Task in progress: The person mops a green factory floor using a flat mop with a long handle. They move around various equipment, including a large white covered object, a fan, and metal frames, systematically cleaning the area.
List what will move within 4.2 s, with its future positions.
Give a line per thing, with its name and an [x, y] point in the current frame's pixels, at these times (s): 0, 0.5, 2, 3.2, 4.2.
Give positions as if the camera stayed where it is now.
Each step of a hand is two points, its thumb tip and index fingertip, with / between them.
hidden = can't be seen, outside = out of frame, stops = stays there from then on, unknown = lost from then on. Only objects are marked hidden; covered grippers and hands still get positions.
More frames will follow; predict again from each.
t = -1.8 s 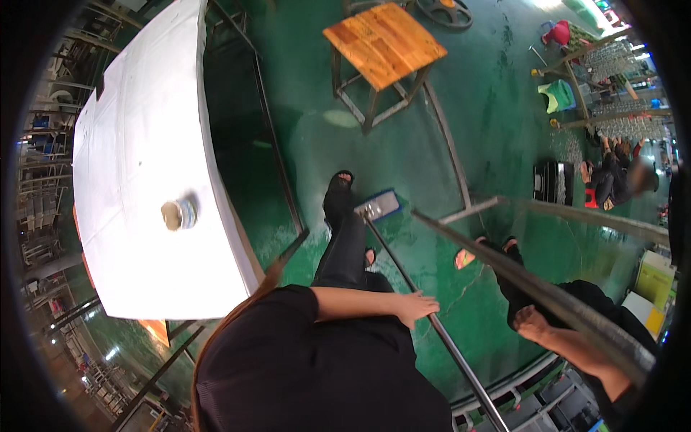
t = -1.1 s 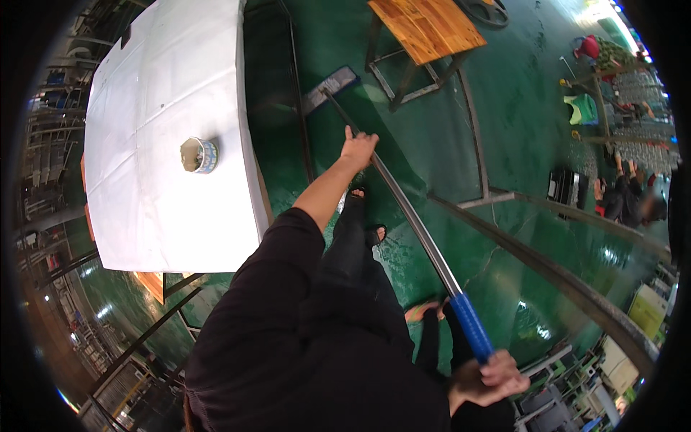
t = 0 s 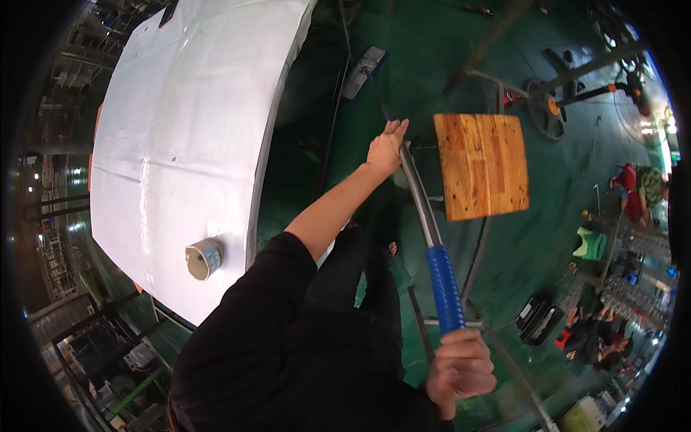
flat mop with metal pole and blue grip: [402, 147] [403, 25] [409, 118] [367, 86] [362, 44]
left hand: [406, 143]/[405, 120] [402, 54]/[404, 44] [434, 171]/[426, 173] [377, 127]/[376, 119] [359, 79]/[358, 61]
right hand: [446, 369]/[454, 373] [445, 91]/[450, 94] unknown

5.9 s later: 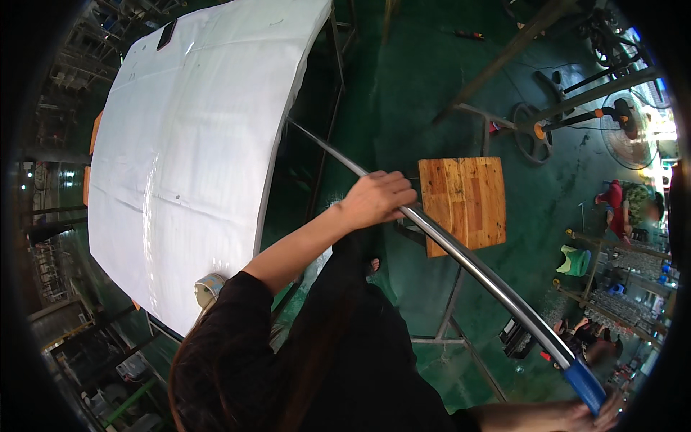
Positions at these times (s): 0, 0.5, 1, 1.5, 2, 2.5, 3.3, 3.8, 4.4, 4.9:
flat mop with metal pole and blue grip: [362, 173] [417, 185] [443, 97] [432, 82] [429, 62] [465, 61] [476, 34] [434, 12] [447, 26] [444, 58]
left hand: [398, 213]/[406, 200] [486, 278]/[497, 266] [472, 137]/[473, 127] [451, 104]/[452, 96] [418, 80]/[419, 71] [463, 99]/[464, 86] [492, 66]/[493, 56] [436, 37]/[439, 31] [472, 71]/[458, 67] [479, 121]/[469, 117]

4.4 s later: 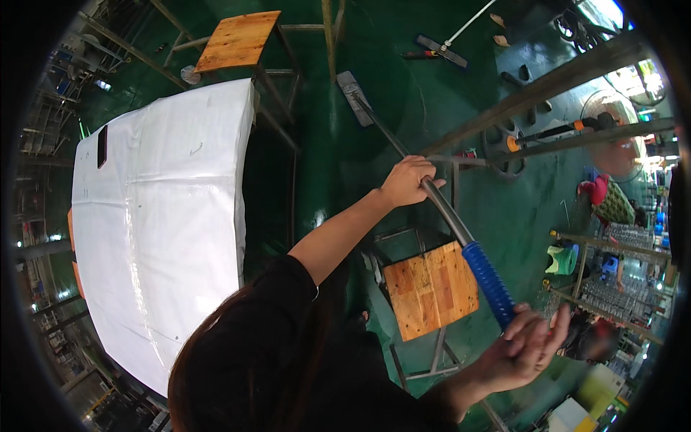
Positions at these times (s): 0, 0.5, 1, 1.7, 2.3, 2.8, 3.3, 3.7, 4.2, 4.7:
flat mop with metal pole and blue grip: [404, 154] [396, 248] [415, 301] [399, 386] [367, 375] [259, 384] [258, 352] [250, 346] [248, 353] [249, 353]
wooden-top stool with metal legs: [431, 291] [431, 291] [431, 291] [431, 291] [431, 291] [431, 291] [428, 291] [435, 281] [361, 218] [319, 197]
left hand: [439, 182]/[420, 181] [440, 274]/[429, 277] [453, 308]/[458, 308] [452, 321]/[442, 329] [410, 391]/[421, 386] [270, 383]/[269, 372] [242, 354]/[247, 351] [249, 339]/[237, 328] [255, 336]/[239, 324] [257, 334]/[240, 321]
right hand: [545, 333]/[561, 301] outside/[580, 431] unknown

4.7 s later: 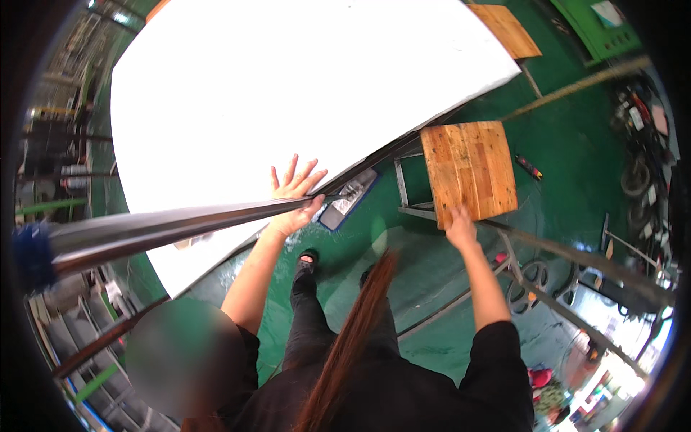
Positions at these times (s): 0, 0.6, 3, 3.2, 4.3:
flat mop with metal pole and blue grip: [289, 204] [357, 279] [242, 389] [224, 372] [188, 394]
wooden-top stool with metal legs: [469, 173] [329, 315] stops
left hand: [321, 198]/[324, 171] [354, 290]/[358, 280] [238, 409]/[241, 410] [225, 393]/[227, 393] [215, 373]/[212, 369]
right hand: [448, 224]/[453, 207] outside unknown

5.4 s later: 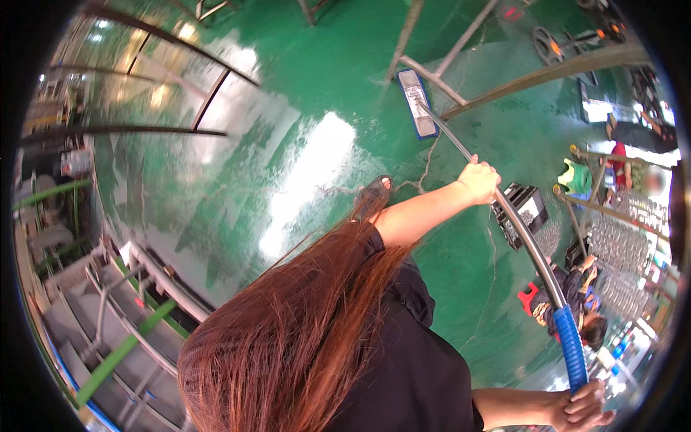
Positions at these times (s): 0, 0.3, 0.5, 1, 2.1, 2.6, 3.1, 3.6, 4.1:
flat mop with metal pole and blue grip: [471, 160] [393, 216] [338, 246] [440, 285] [565, 215] [582, 112] [610, 128] [605, 94] [591, 51]
left hand: [492, 192]/[487, 186] [439, 235]/[437, 227] [374, 238]/[369, 233] [427, 257]/[428, 252] [544, 236]/[547, 223] [563, 128]/[569, 120] [606, 159]/[609, 155] [590, 112]/[589, 106] [571, 57]/[569, 44]
right hand: [597, 419]/[594, 421] [593, 420]/[596, 421] [556, 382]/[573, 364] [576, 376]/[579, 375] [561, 320]/[566, 306] [592, 177]/[595, 166] [654, 217]/[653, 207] [646, 164]/[646, 155] [629, 97]/[628, 89]

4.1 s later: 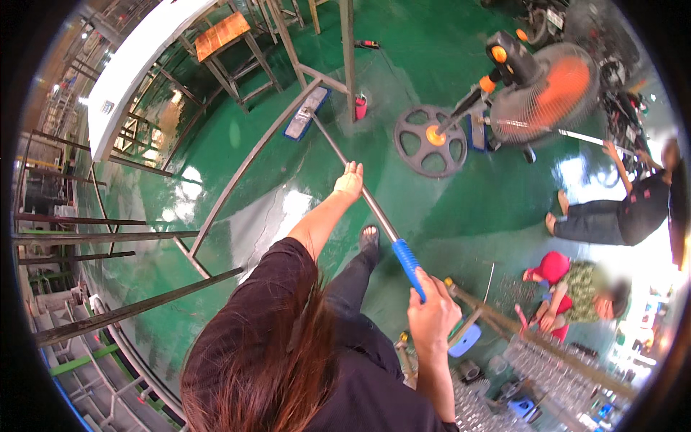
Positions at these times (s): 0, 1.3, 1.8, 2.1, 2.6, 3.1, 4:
flat mop with metal pole and blue grip: [356, 181] [401, 136] [266, 221] [262, 221] [313, 207] [311, 264] [195, 385]
left hand: [358, 192]/[359, 165] [450, 163]/[445, 152] [301, 224]/[291, 217] [306, 208]/[299, 203] [378, 167]/[365, 164] [346, 218]/[340, 217] [324, 356]/[321, 357]
right hand: [418, 293]/[423, 272] [590, 180]/[582, 160] [401, 202]/[378, 189] [411, 178]/[387, 165] [527, 59]/[495, 48] [455, 97]/[420, 95] [216, 364]/[207, 359]

